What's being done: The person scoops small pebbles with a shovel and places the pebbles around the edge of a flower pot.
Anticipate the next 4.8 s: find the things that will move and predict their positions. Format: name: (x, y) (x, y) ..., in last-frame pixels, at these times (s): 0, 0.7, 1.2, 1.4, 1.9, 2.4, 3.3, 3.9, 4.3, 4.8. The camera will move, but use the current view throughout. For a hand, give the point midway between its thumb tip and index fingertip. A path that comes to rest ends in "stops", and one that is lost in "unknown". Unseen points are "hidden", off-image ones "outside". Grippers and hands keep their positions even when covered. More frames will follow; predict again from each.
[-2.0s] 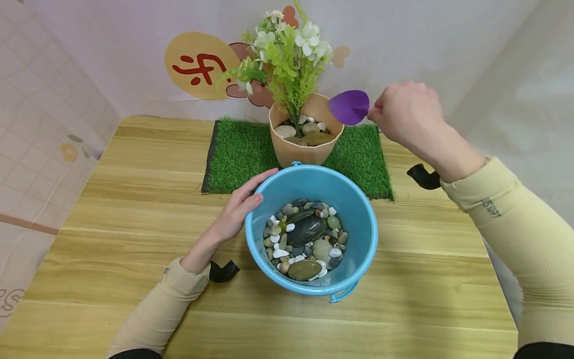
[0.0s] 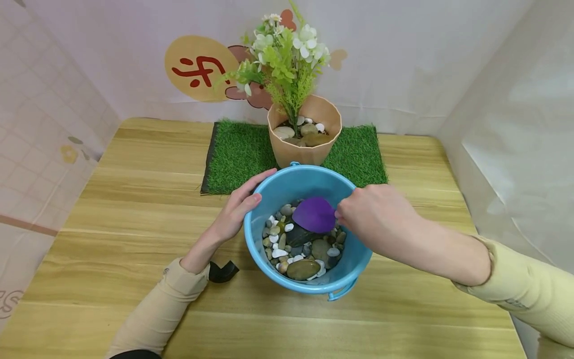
purple shovel with pink handle: (326, 216) (302, 216) (304, 229) (304, 235) (306, 235) (305, 236) (306, 240) (308, 236) (309, 228) (316, 219)
right hand: (354, 224) (329, 224) (332, 233) (333, 236) (334, 236) (330, 237) (321, 244) (320, 238) (321, 231) (332, 221)

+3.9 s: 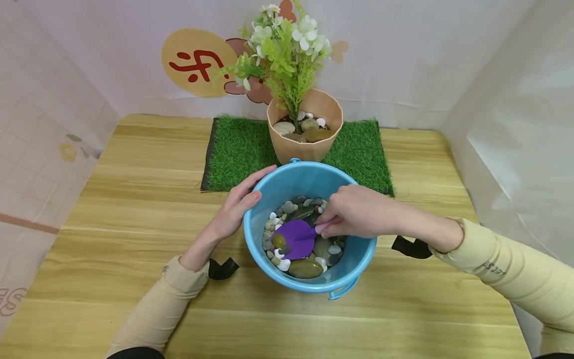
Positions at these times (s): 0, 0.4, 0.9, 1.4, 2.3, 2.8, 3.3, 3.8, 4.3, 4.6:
purple shovel with pink handle: (309, 234) (309, 227) (317, 218) (335, 204) (364, 141) (360, 128) (356, 122) (356, 114) (362, 123) (365, 126)
scoopful of small mixed pebbles: (279, 244) (276, 239) (278, 227) (297, 206) (327, 133) (326, 122) (324, 118) hidden hidden hidden
right hand: (321, 237) (322, 230) (333, 220) (358, 207) (381, 144) (376, 130) (369, 122) (373, 115) (378, 126) (381, 129)

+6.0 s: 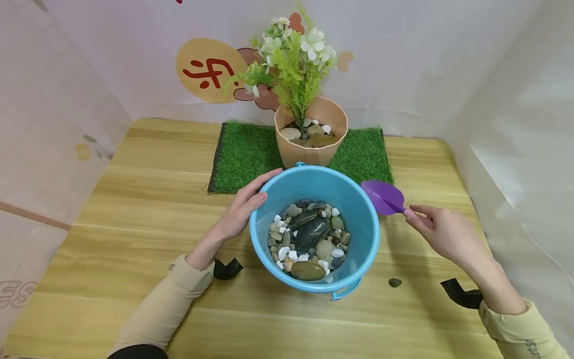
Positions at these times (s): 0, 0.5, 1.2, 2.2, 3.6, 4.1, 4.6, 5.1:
purple shovel with pink handle: (395, 205) (390, 220) (386, 229) (386, 232) (385, 238) (385, 238) (384, 238) (384, 234)
right hand: (409, 214) (401, 232) (389, 245) (384, 252) (377, 261) (377, 263) (374, 260) (386, 236)

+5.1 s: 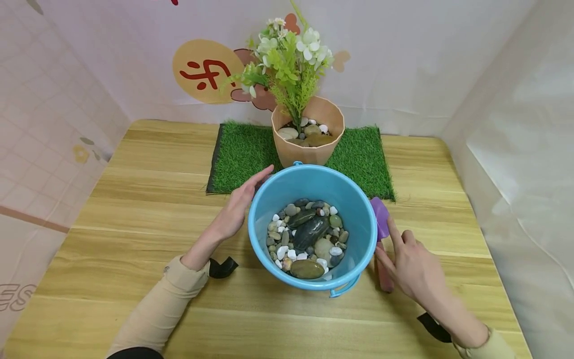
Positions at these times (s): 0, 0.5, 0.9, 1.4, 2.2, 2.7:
left hand: (264, 173) (233, 168) (218, 170) (209, 172) (247, 140) (267, 118)
right hand: (384, 234) (384, 216) (377, 206) (382, 198) (355, 146) (340, 127)

